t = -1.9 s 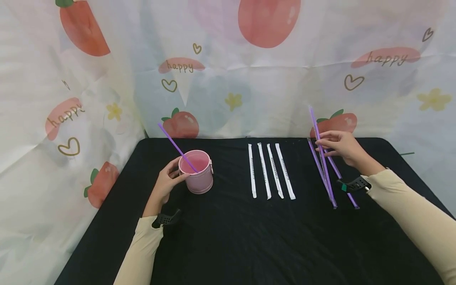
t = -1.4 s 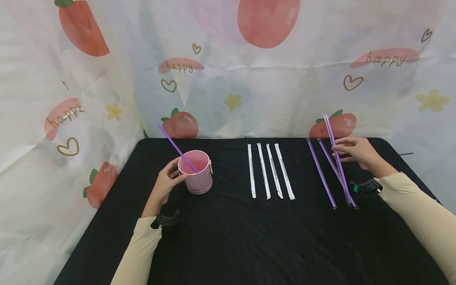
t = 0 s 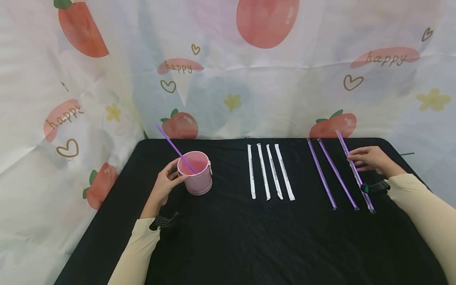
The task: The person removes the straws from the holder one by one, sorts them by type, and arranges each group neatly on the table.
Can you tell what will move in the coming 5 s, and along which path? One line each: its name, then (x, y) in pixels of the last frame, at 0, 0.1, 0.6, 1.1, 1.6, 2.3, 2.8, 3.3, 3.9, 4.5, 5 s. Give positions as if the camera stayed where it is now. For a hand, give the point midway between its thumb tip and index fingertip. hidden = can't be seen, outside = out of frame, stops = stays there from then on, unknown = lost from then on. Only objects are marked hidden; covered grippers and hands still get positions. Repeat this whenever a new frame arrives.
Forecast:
right hand: (351, 157) (351, 157) (351, 159) (352, 159) (350, 160) (349, 160) (350, 148) (343, 138) (314, 130) (270, 125) (234, 129)

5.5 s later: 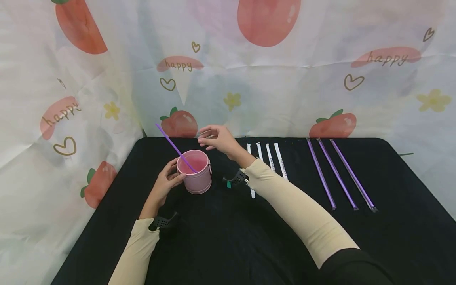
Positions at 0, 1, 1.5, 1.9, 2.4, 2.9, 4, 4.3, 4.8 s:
unwrapped purple straw: (179, 151) (179, 151) (179, 151) (179, 151) (179, 151) (178, 154) (179, 147) (180, 144) (185, 138)
right hand: (207, 137) (193, 141) (192, 143) (189, 146) (186, 149) (185, 151) (185, 146) (187, 143) (191, 136)

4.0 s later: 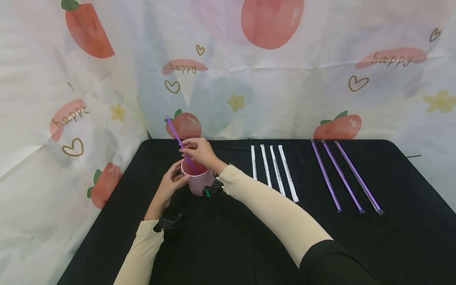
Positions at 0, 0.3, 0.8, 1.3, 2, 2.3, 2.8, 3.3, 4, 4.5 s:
unwrapped purple straw: (183, 149) (184, 145) (189, 139) (197, 127) (224, 106) (236, 107) (258, 115) (279, 130) (317, 145) (345, 150)
right hand: (190, 148) (191, 145) (195, 138) (203, 124) (230, 103) (241, 104) (263, 112) (284, 125) (321, 137) (350, 141)

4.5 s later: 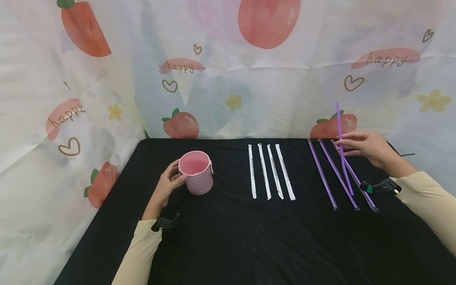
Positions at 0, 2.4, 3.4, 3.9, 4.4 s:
unwrapped purple straw: (341, 149) (371, 172) hidden hidden (369, 175)
right hand: (346, 140) (369, 164) unknown

